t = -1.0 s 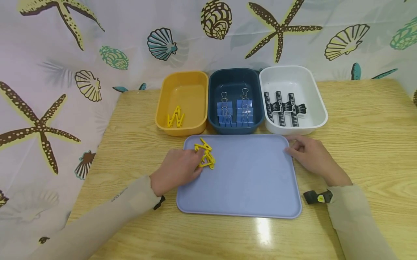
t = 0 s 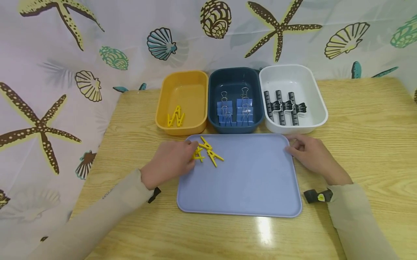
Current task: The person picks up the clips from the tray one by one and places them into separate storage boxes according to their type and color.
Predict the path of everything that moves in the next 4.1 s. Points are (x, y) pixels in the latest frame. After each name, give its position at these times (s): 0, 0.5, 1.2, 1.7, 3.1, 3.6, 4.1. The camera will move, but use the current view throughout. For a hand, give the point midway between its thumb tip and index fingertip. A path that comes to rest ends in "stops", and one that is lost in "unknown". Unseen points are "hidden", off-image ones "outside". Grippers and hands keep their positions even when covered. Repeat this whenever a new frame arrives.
yellow clothespin: (197, 155) (191, 144) (183, 130) (180, 123) (175, 117) (176, 113) (179, 113)
left hand: (194, 154) (190, 145) (184, 131) (180, 125) (174, 111) (177, 108) (180, 108)

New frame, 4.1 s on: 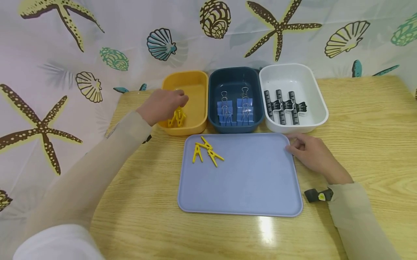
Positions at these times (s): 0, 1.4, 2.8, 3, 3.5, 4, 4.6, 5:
left hand: (180, 108) (190, 106) (191, 107) (191, 107) (190, 108) (190, 111) (192, 115) (192, 117)

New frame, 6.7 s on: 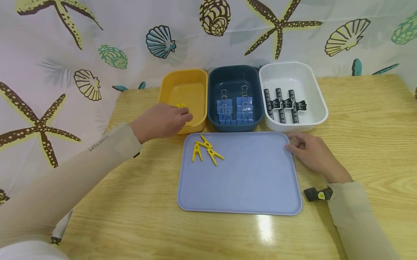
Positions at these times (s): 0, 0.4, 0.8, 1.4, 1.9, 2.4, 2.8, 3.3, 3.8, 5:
yellow clothespin: (197, 151) (197, 151) (197, 151) (197, 151) (198, 153) (199, 154) (200, 155) (201, 154) (200, 157) (198, 161)
left hand: (187, 124) (191, 132) (195, 142) (199, 150) (201, 152) (202, 153) (202, 153) (204, 156) (203, 156) (202, 162)

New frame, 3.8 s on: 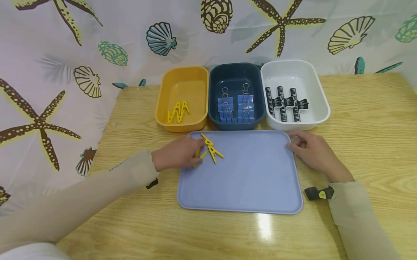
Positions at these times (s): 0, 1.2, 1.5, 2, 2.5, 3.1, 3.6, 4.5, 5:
yellow clothespin: (200, 155) (198, 159) (198, 160) (198, 159) (197, 159) (196, 157) (196, 153) (195, 142) (193, 134)
left hand: (204, 155) (203, 160) (202, 160) (202, 160) (202, 159) (201, 157) (200, 153) (200, 142) (198, 134)

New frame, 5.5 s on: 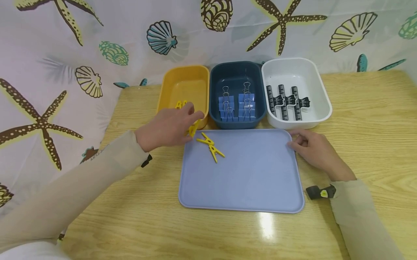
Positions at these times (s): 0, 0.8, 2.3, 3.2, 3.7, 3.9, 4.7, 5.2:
yellow clothespin: (194, 128) (193, 123) (190, 114) (189, 108) (188, 108) (188, 108) (190, 110) (190, 112)
left hand: (198, 129) (197, 125) (195, 118) (194, 109) (194, 110) (194, 111) stops

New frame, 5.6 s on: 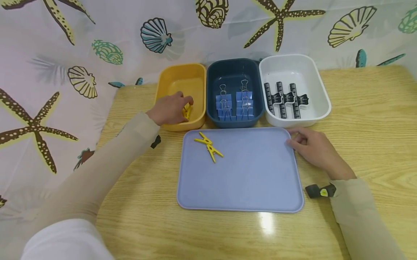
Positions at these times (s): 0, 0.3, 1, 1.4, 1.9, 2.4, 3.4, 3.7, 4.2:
left hand: (192, 114) (192, 115) (193, 115) (193, 115) (190, 116) (190, 115) (185, 112) (183, 111) (178, 106)

